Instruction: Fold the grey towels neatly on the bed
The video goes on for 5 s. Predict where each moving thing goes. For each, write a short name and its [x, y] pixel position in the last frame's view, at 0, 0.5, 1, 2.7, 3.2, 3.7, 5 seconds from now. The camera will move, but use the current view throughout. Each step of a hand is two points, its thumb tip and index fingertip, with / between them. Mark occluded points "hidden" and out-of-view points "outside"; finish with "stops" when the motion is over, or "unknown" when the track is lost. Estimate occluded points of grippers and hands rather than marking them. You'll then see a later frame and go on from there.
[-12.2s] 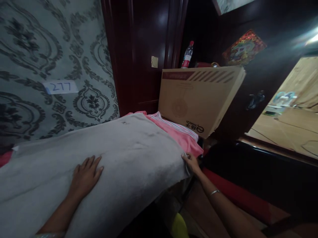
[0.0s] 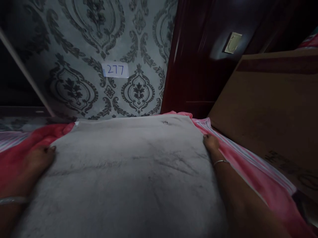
grey towel with dark stains: [130, 169] [135, 168] [129, 184] [141, 194] [132, 190] [133, 163] [136, 191]
left hand: [52, 146]/[52, 151] [121, 170]/[124, 156] [8, 199]/[26, 177] outside [41, 214]/[52, 188] [80, 148]/[82, 140] [3, 237]/[10, 211]
right hand: [205, 135]/[205, 136] [164, 155]/[162, 145] [220, 159]/[219, 153] unknown

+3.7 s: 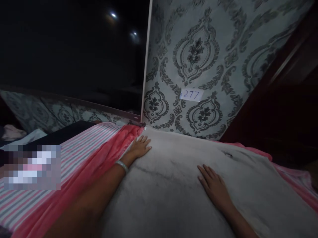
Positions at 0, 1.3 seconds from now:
grey towel with dark stains: [191, 182] [204, 217]
left hand: [150, 147]/[150, 140] [117, 192]/[117, 175]
right hand: [199, 177]/[197, 167] outside

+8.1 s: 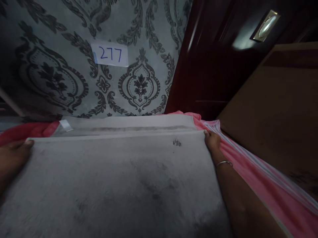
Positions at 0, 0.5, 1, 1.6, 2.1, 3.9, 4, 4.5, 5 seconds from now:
grey towel with dark stains: [122, 185] [122, 184] [130, 179] [130, 184] [128, 187] outside outside outside outside
right hand: [205, 132]/[204, 134] [202, 133]/[202, 135] [187, 123]/[192, 111] [169, 142]/[166, 134] [185, 133]/[184, 126] [206, 223]/[198, 184] outside/[169, 210] outside/[166, 221] outside/[159, 217]

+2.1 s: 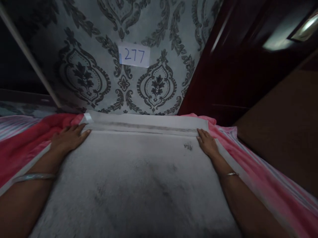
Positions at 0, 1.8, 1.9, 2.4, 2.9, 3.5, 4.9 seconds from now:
grey towel with dark stains: [139, 180] [149, 234] outside outside [120, 231] [128, 208] [158, 221]
left hand: [89, 128]/[84, 124] outside outside outside outside/[83, 222] outside/[89, 210] outside
right hand: [198, 136]/[197, 129] [218, 228]/[210, 188] outside/[178, 208] outside/[175, 218] outside/[169, 212] outside/[286, 219] unknown

